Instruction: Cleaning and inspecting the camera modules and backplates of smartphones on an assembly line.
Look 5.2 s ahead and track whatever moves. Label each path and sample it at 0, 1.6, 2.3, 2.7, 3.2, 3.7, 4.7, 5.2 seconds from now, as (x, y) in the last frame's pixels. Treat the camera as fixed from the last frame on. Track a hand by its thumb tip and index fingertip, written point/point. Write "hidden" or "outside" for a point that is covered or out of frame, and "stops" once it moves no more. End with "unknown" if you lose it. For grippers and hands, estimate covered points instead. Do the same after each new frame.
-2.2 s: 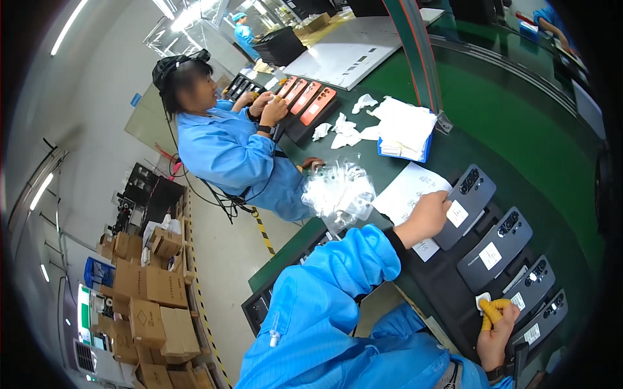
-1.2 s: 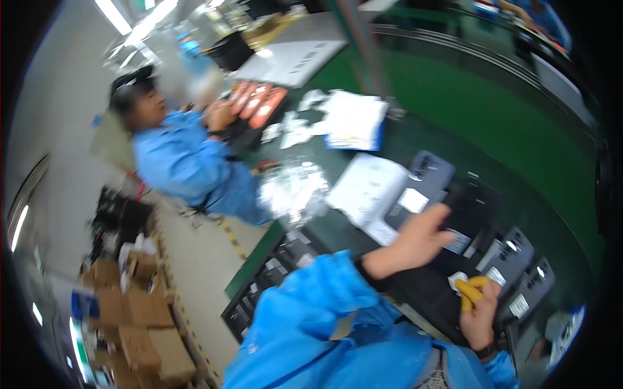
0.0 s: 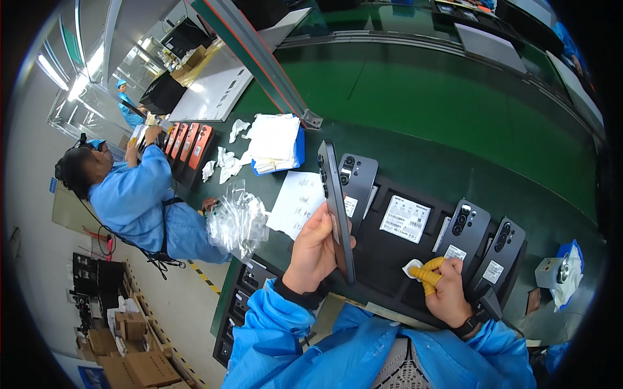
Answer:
dark grey smartphone: (337, 209) (374, 215) (387, 227) (391, 228) (400, 223) (402, 210) stops
dark grey smartphone: (460, 238) (460, 238) (460, 238) (460, 238) (460, 238) (460, 238) (439, 239) (446, 246)
small folded white wipe: (413, 267) (411, 269) (412, 270) (412, 270) (411, 270) (438, 295) (435, 301) (456, 296)
left hand: (328, 214)/(342, 195) (371, 236)/(363, 222) (389, 263)/(376, 244) (391, 263)/(379, 244) (388, 249)/(385, 245) (396, 239)/(389, 220) (426, 237)/(437, 231) (436, 238)/(447, 240)
right hand: (426, 284)/(414, 273) (424, 284)/(411, 273) (428, 286)/(414, 273) (428, 287)/(414, 275) (424, 288)/(411, 275) (451, 314)/(441, 301) (442, 320)/(438, 308) (459, 316)/(459, 302)

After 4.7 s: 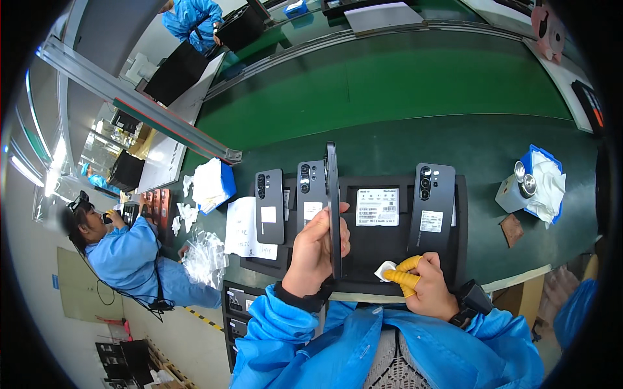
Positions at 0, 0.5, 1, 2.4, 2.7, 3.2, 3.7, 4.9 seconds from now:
dark grey smartphone: (334, 210) (340, 214) (359, 233) (341, 211) (355, 216) (360, 223) (364, 198) (370, 202)
small folded white wipe: (386, 270) (393, 258) (360, 219) (374, 268) (406, 256) (407, 256) (403, 258) (434, 248)
left hand: (330, 214)/(344, 205) (337, 210)/(356, 209) (356, 237)/(371, 237) (319, 214)/(334, 205) (356, 236)/(347, 236) (376, 259)/(361, 243) (351, 207)/(353, 200) (423, 221)/(417, 212)
right hand: (403, 286)/(390, 276) (411, 277)/(396, 263) (379, 246)/(357, 234) (398, 285)/(375, 275) (419, 270)/(410, 257) (418, 270)/(410, 258) (417, 275)/(405, 261) (440, 265)/(437, 251)

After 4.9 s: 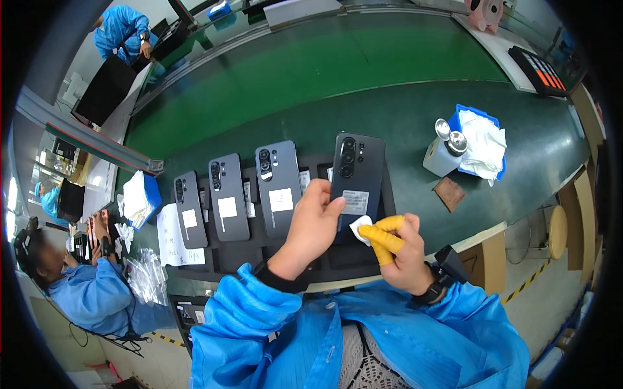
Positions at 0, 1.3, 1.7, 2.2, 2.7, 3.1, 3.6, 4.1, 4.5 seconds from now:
dark grey smartphone: (355, 187) (257, 205) (271, 223) (263, 203) (332, 205) (347, 220) (353, 205) (351, 185) (350, 178)
small folded white wipe: (360, 228) (305, 251) (255, 194) (304, 265) (385, 215) (357, 177) (432, 169) (473, 194) (473, 193)
left hand: (345, 202)/(338, 194) (240, 214)/(249, 196) (248, 219)/(261, 202) (247, 211)/(258, 202) (333, 237)/(321, 221) (342, 247)/(333, 226) (334, 234)/(327, 213) (326, 203)/(315, 181) (325, 291)/(317, 253)
right hand: (372, 244)/(363, 229) (339, 267)/(306, 260) (300, 225)/(262, 210) (334, 278)/(306, 273) (397, 234)/(386, 216) (379, 213)/(360, 193) (448, 191)/(437, 169) (484, 206)/(482, 193) (488, 148)/(491, 142)

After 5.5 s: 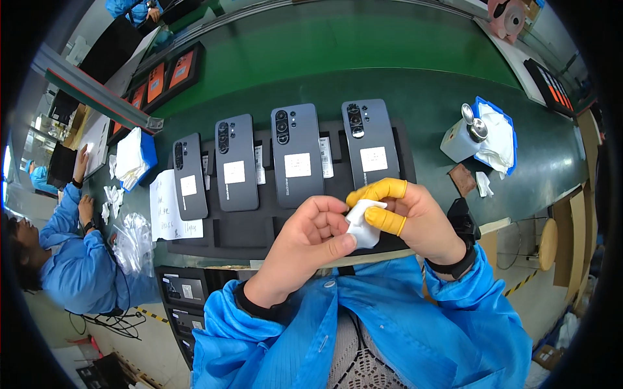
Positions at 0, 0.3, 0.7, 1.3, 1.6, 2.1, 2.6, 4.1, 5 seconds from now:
white cleaning cloth: (363, 223) (353, 225) (310, 225) (332, 215) (337, 215) (347, 230) (361, 230) (457, 136) (482, 131)
left hand: (353, 229)/(350, 215) (335, 234)/(330, 227) (283, 227)/(303, 217) (302, 230)/(291, 200) (304, 222)/(299, 217) (336, 227)/(342, 210) (353, 227)/(361, 223) (333, 258)/(326, 228) (329, 279)/(321, 253)
right hand: (369, 211)/(354, 201) (352, 208)/(340, 215) (351, 203)/(324, 194) (360, 217)/(352, 181) (367, 208)/(361, 185) (360, 205)/(350, 196) (362, 207)/(350, 195) (467, 158)/(461, 136) (501, 146)/(489, 131)

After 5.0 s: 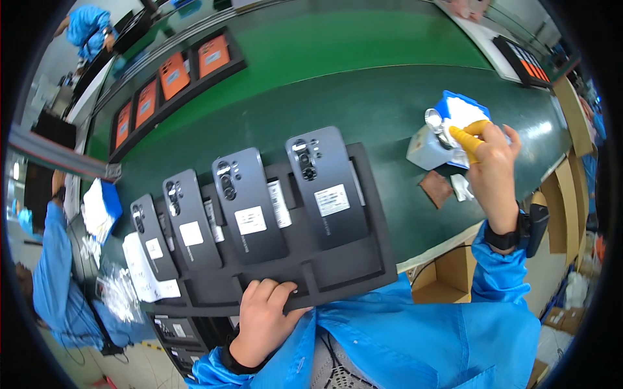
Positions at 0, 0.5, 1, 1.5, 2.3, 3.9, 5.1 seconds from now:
white cleaning cloth: (452, 133) (364, 162) (327, 163) (317, 160) (312, 148) (311, 130) (323, 172)
left hand: (306, 310)/(292, 289) (329, 305)/(331, 267) (333, 312)/(325, 268) (355, 295)/(343, 244) (356, 292)/(342, 244) (351, 296)/(339, 245) unknown
right hand: (474, 147)/(459, 133) (402, 167)/(374, 156) (356, 167)/(331, 163) (337, 170)/(335, 162) (331, 158)/(329, 153) (326, 143)/(322, 134) (347, 180)/(328, 173)

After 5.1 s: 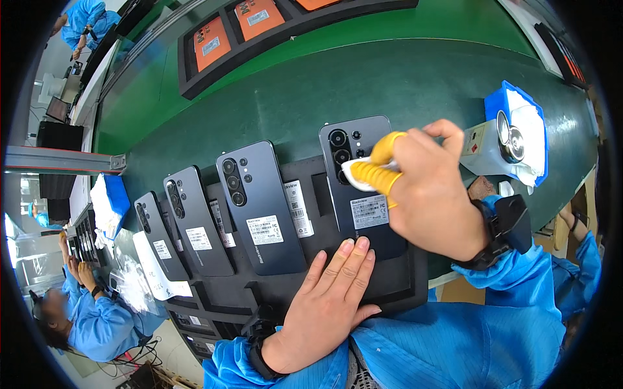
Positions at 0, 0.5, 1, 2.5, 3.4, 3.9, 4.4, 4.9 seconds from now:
white cleaning cloth: (356, 172) (333, 134) (340, 155) (382, 175) (348, 173) (360, 156) (354, 174) (350, 124)
right hand: (386, 185)/(363, 174) (354, 150)/(351, 141) (362, 161)/(361, 156) (426, 194)/(392, 173) (388, 186)/(360, 173) (376, 163)/(383, 159) (386, 196)/(369, 184) (369, 142)/(365, 132)

